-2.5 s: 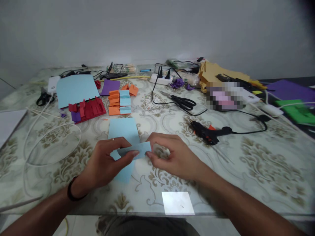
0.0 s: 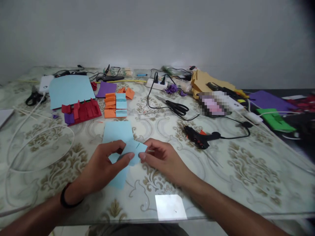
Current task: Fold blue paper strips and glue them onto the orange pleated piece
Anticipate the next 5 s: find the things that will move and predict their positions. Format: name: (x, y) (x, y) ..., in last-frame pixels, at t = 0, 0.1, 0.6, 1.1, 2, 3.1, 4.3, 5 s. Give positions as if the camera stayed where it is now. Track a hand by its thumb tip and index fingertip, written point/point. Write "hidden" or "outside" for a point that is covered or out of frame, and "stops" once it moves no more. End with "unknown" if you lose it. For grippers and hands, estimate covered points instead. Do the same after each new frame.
small folded light blue paper: (134, 151) (135, 153) (138, 161) (128, 151) (134, 149) (138, 151) (138, 152) (137, 155)
left hand: (131, 152)/(126, 159) (133, 154)/(127, 162) (135, 161)/(125, 170) (130, 151)/(123, 159) (137, 166)/(137, 141) (127, 155)/(135, 155) (122, 152)/(132, 152) (129, 154)/(128, 157)
right hand: (135, 158)/(142, 157) (137, 158)/(144, 156) (140, 163)/(142, 161) (148, 155)/(151, 154) (144, 156)/(140, 145) (145, 160)/(140, 152) (147, 158)/(146, 156) (146, 159)/(146, 158)

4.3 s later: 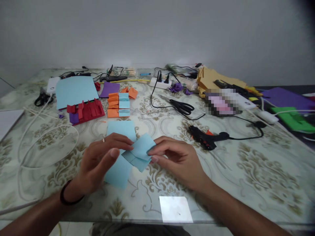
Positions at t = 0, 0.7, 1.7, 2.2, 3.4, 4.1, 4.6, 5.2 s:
small folded light blue paper: (139, 152) (138, 155) (139, 150) (141, 156) (141, 162) (141, 162) (141, 159) (138, 157)
left hand: (123, 152)/(133, 151) (130, 154)/(129, 157) (130, 152)/(124, 150) (129, 157)/(128, 156) (138, 159)/(135, 169) (137, 159)/(129, 171) unknown
right hand: (148, 158)/(148, 156) (147, 159)/(147, 158) (147, 155)/(148, 150) (147, 156)/(149, 157) (143, 161)/(147, 167) (143, 160)/(150, 167) (138, 159)/(146, 165) (138, 161)/(144, 169)

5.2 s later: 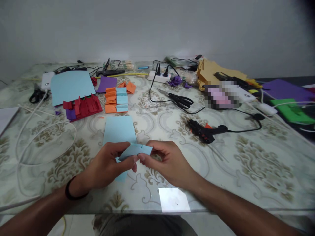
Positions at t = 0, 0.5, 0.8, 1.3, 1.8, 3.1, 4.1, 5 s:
small folded light blue paper: (136, 151) (136, 149) (139, 144) (137, 143) (138, 144) (136, 147) (137, 149) (135, 158)
left hand: (138, 157)/(134, 169) (134, 153)/(132, 165) (137, 153)/(132, 166) (134, 149)/(119, 162) (133, 151)/(117, 160) (123, 147)/(133, 146) (131, 149)/(133, 148) (131, 155)/(135, 157)
right hand: (136, 155)/(143, 163) (138, 152)/(144, 160) (139, 151)/(144, 158) (137, 151)/(146, 156) (137, 153)/(142, 156) (155, 146)/(139, 145) (144, 150)/(142, 150) (142, 157)/(140, 159)

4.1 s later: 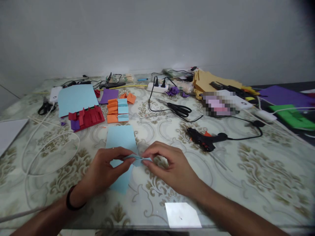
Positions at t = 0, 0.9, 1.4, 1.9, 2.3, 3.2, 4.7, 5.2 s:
small folded light blue paper: (137, 159) (136, 168) (138, 172) (138, 170) (139, 175) (137, 164) (138, 167) (134, 169)
left hand: (132, 159)/(134, 158) (132, 165)/(136, 167) (130, 168)/(137, 171) (131, 166)/(137, 168) (130, 171)/(137, 176) (134, 160)/(130, 168) (138, 175)/(142, 149) (135, 178)/(140, 164)
right hand: (144, 160)/(142, 160) (143, 167)/(141, 169) (147, 173)/(145, 173) (143, 168)/(142, 169) (144, 173)/(142, 179) (145, 165)/(143, 161) (139, 172)/(143, 163) (143, 167)/(142, 167)

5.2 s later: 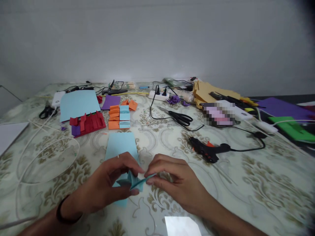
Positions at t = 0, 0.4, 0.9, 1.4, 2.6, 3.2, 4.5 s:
small folded light blue paper: (136, 181) (143, 168) (144, 169) (145, 171) (146, 164) (144, 165) (143, 175)
left hand: (137, 190)/(143, 176) (132, 175)/(138, 169) (132, 172)/(138, 168) (134, 179)/(141, 171) (133, 170)/(133, 170) (131, 171)/(133, 172) (136, 176)/(137, 174)
right hand: (146, 179)/(145, 179) (157, 168)/(145, 167) (153, 170)/(143, 166) (150, 172)/(146, 170) (148, 167)/(150, 167) (149, 168)/(150, 168) (152, 174)/(147, 176)

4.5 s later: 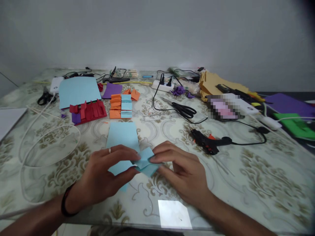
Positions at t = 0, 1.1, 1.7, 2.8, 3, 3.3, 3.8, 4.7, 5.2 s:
small folded light blue paper: (146, 162) (146, 174) (145, 175) (143, 164) (143, 164) (145, 164) (147, 159) (147, 159) (150, 152)
left hand: (138, 163)/(139, 161) (138, 170)/(145, 170) (136, 172)/(144, 177) (143, 164)/(130, 176) (144, 164)/(131, 176) (143, 161)/(138, 175) (140, 154)/(138, 167) (141, 162)/(135, 170) (139, 160)/(133, 170)
right hand: (154, 161)/(149, 163) (156, 172)/(150, 167) (159, 179)/(150, 177) (148, 165)/(152, 174) (146, 165)/(151, 172) (143, 162)/(151, 168) (147, 157)/(149, 164) (145, 164)/(146, 150) (151, 157)/(155, 147)

